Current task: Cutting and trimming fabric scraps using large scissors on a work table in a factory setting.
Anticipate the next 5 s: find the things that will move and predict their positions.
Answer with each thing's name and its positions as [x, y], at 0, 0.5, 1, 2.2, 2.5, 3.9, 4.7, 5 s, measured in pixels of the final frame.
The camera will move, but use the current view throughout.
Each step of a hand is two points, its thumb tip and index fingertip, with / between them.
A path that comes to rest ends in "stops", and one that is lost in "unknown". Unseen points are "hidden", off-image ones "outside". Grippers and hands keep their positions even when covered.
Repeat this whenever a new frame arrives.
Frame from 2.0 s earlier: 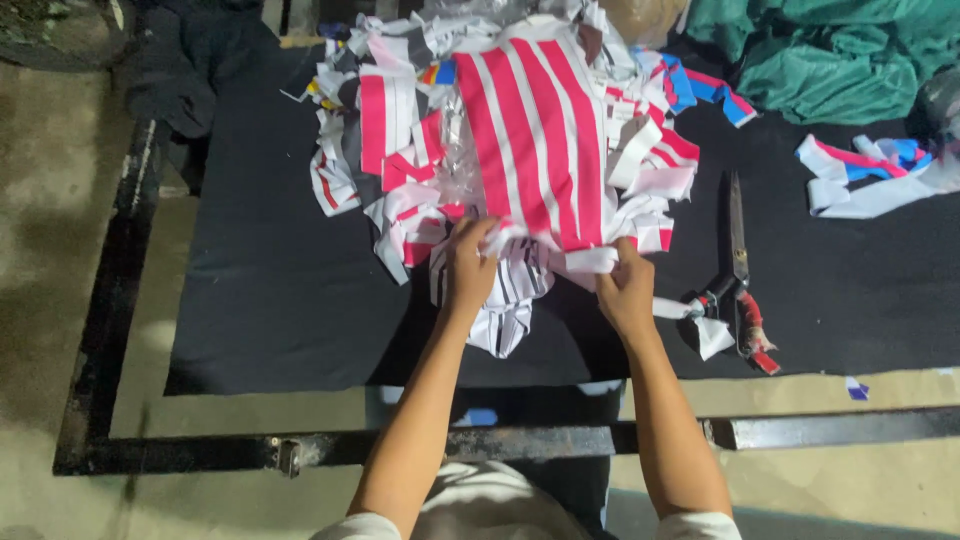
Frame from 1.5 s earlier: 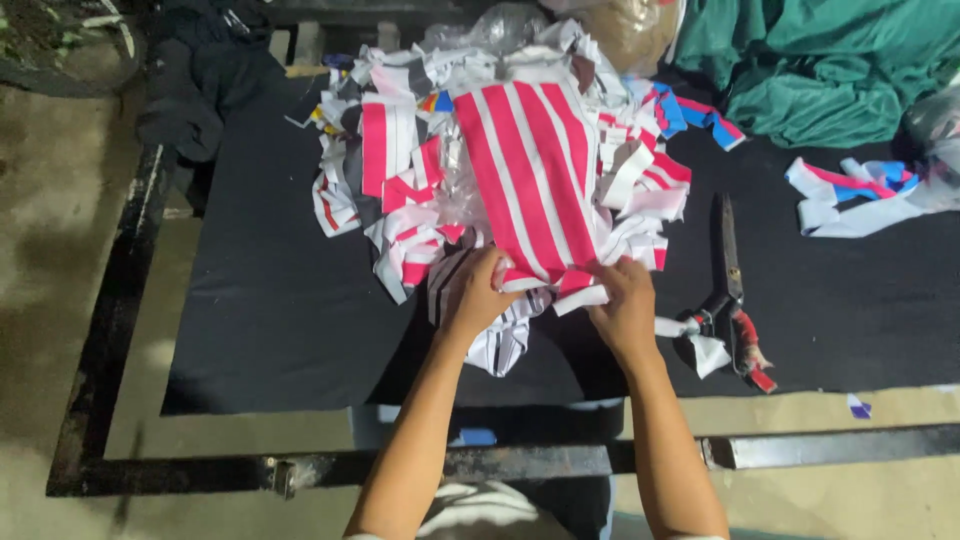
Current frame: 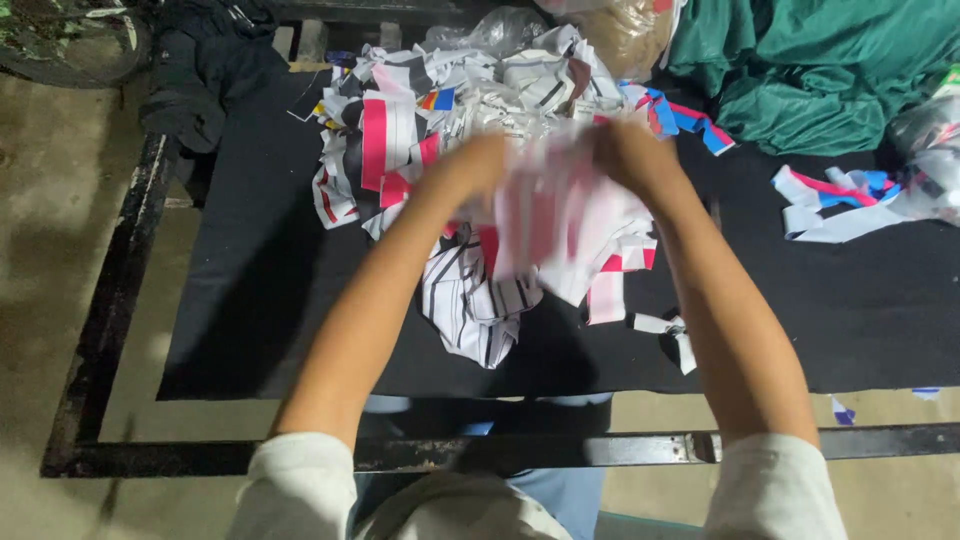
pink and white striped fabric piece: [558, 207] [531, 40] [517, 148] [520, 156] [521, 158] [521, 164] stops
left hand: [507, 154]/[521, 142] [483, 113]/[501, 65] [513, 275]/[501, 240] [544, 292]/[534, 263] [517, 249]/[499, 225] [510, 253]/[507, 228] [495, 239]/[495, 218] [500, 239]/[497, 218]
right hand: [627, 143]/[602, 139] [615, 121]/[599, 85] [578, 257]/[569, 238] [580, 279]/[569, 271] [575, 270]/[573, 253] [570, 277]/[570, 262] [678, 267]/[697, 252] [689, 286]/[719, 287]

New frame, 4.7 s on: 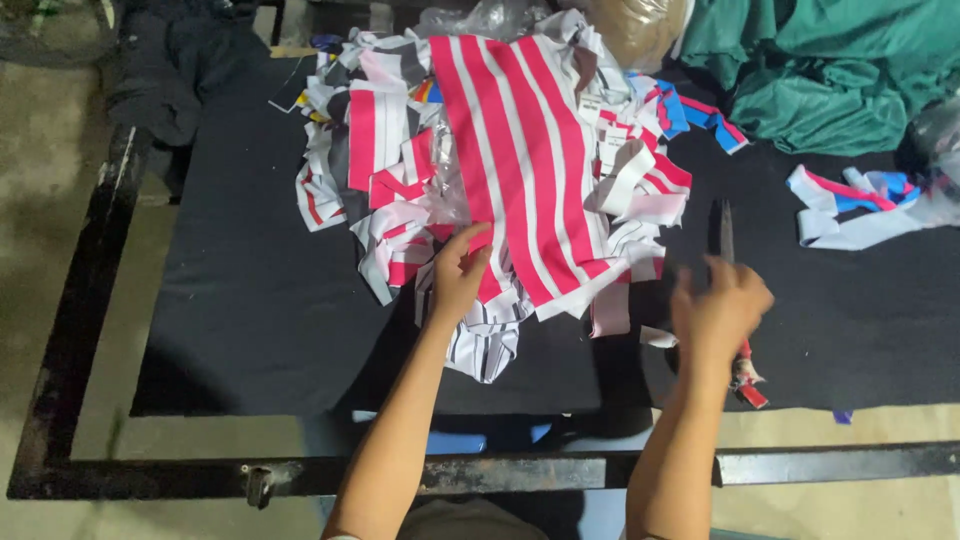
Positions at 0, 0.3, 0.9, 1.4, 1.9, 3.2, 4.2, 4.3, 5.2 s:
large scissors with cloth-wrapped handles: [729, 288] [723, 291] [696, 277] [694, 271] [685, 279] [569, 327] [534, 324] [531, 320] [517, 294]
left hand: [491, 248]/[492, 225] [497, 248]/[494, 224] [500, 244]/[497, 240] [497, 250]/[472, 222] [495, 240]/[490, 242] stops
right hand: [687, 277]/[707, 261] [696, 294]/[728, 295] [702, 312]/[719, 303] [684, 310]/[703, 307] [665, 305]/[683, 304] [593, 354]/[557, 344] [526, 360]/[517, 351] [522, 356]/[514, 348] [508, 329]/[504, 319]

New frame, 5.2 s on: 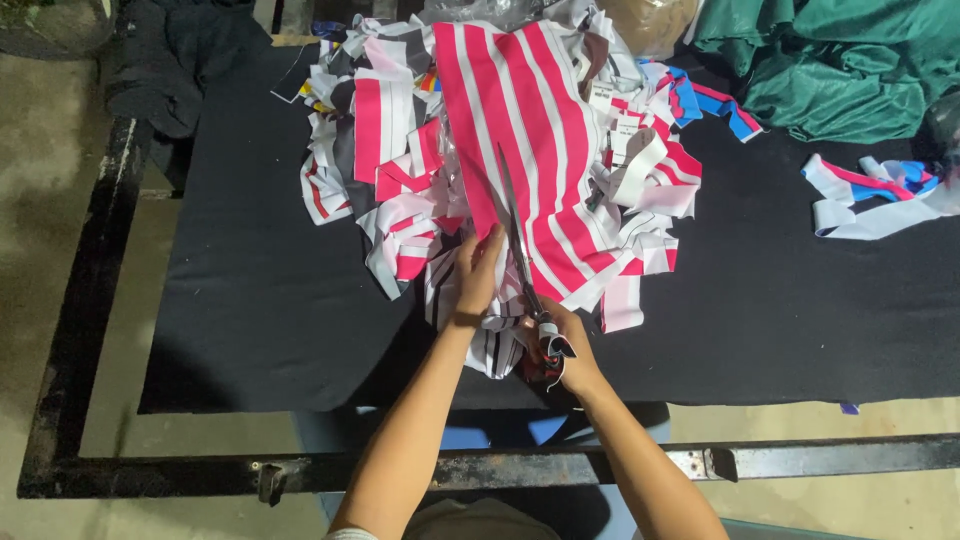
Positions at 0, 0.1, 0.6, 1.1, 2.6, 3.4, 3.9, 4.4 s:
right hand: [518, 324]/[513, 313] [517, 325]/[513, 317] [517, 319]/[521, 330] [518, 319]/[522, 331] [516, 319]/[518, 314] stops

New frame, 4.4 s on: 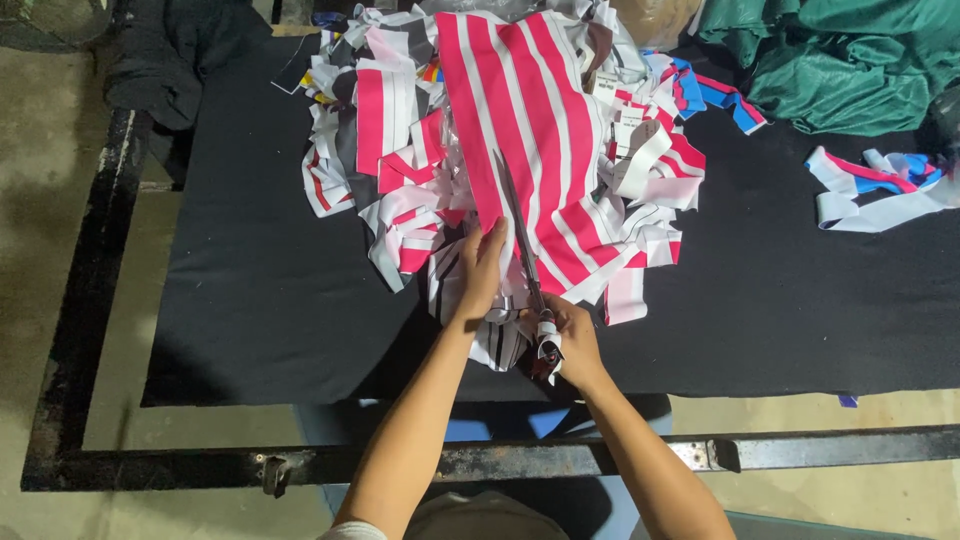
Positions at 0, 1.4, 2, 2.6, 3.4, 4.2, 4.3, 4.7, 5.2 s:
pink and white striped fabric piece: [523, 150] [520, 148] [521, 156] [518, 152] [520, 137] [599, 143] [599, 143] [594, 139] [591, 144]
large scissors with cloth-wrapped handles: [534, 283] [582, 339] [746, 309] stops
left hand: [507, 217]/[513, 223] [494, 224]/[477, 224] [470, 212]/[456, 191] [473, 216]/[459, 179] [482, 214]/[456, 183] [489, 218]/[469, 179] [490, 218]/[473, 181] [513, 246]/[523, 214] [515, 242]/[522, 219]
right hand: [523, 316]/[522, 314] [595, 387]/[572, 362] [720, 349]/[744, 349] [671, 304]/[713, 294] [569, 256]/[574, 237] [705, 235]/[768, 227] [704, 236]/[768, 229] [699, 235]/[752, 223] [683, 236]/[713, 220]

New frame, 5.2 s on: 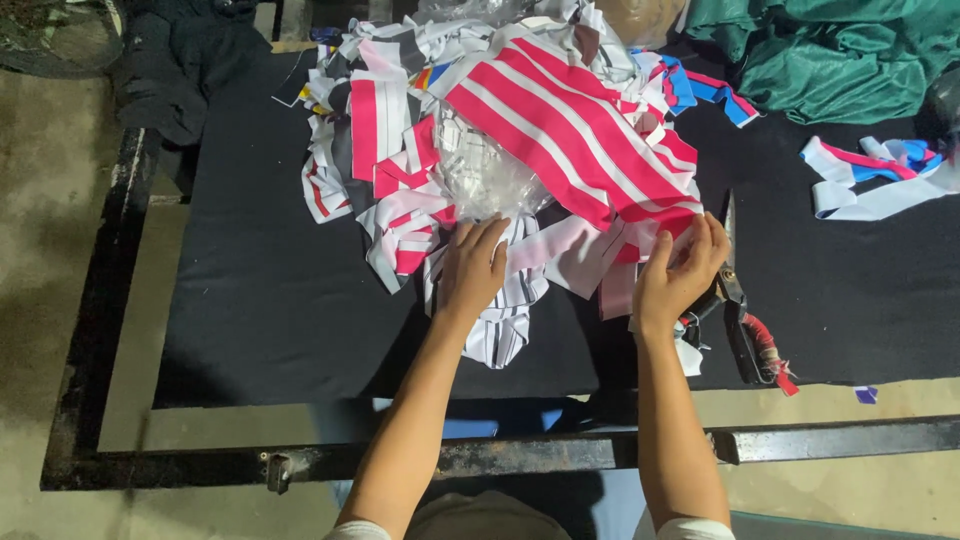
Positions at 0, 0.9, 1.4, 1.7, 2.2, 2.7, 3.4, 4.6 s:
pink and white striped fabric piece: [573, 143] [565, 144] [562, 151] [566, 157] [572, 158] [604, 157] [648, 192] [560, 74]
left hand: [504, 242]/[510, 219] [561, 265]/[547, 238] [517, 237]/[517, 228] [435, 219]/[446, 212] [497, 243]/[495, 235] [510, 197]/[515, 201] [551, 203]/[555, 175] [480, 159]/[472, 165]
right hand: [667, 230]/[696, 213] [658, 229]/[681, 211] [682, 243]/[684, 233] [739, 261]/[742, 245] [760, 209]/[742, 195] [859, 175]/[858, 154] [861, 174]/[856, 158] [657, 195]/[664, 159]

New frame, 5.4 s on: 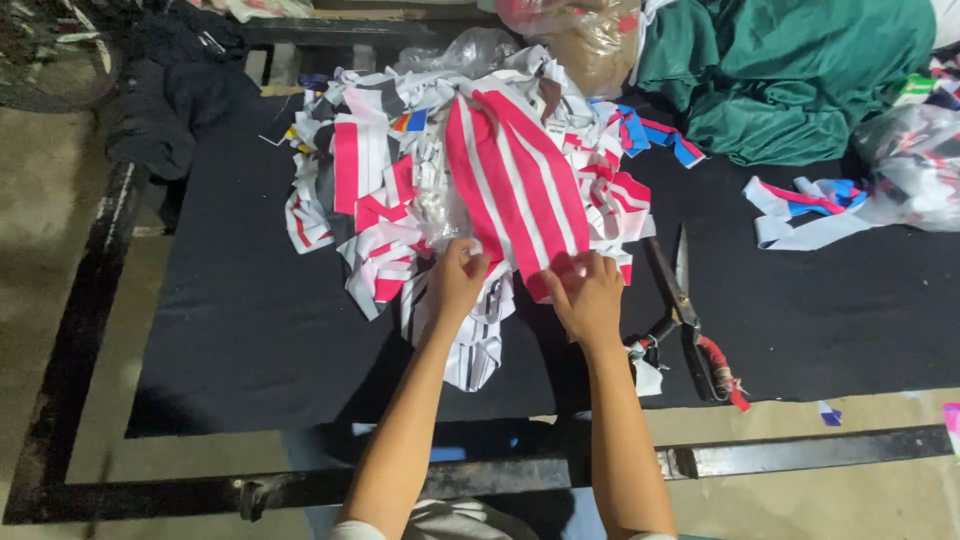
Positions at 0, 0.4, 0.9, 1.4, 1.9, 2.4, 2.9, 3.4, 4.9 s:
pink and white striped fabric piece: [519, 187] [513, 194] [513, 201] [508, 202] [506, 205] [506, 201] [502, 203] stops
large scissors with cloth-wrapped handles: [686, 314] [686, 314] [686, 314] [686, 314] [668, 291] [662, 287] [655, 289] [654, 281] [544, 391]
left hand: [490, 255]/[475, 247] [499, 249]/[478, 233] [489, 246]/[478, 253] [488, 233]/[484, 233] [485, 235]/[476, 237] [489, 244]/[479, 246] [497, 239]/[497, 246] [480, 236]/[486, 239] [468, 232]/[473, 222]
right hand: [544, 274]/[566, 278] [535, 286]/[536, 266] [574, 274]/[566, 242] [625, 271]/[649, 258] [665, 284]/[678, 277] [668, 323]/[671, 321] [662, 317]/[672, 321] [636, 308]/[665, 302] [571, 420]/[562, 455]

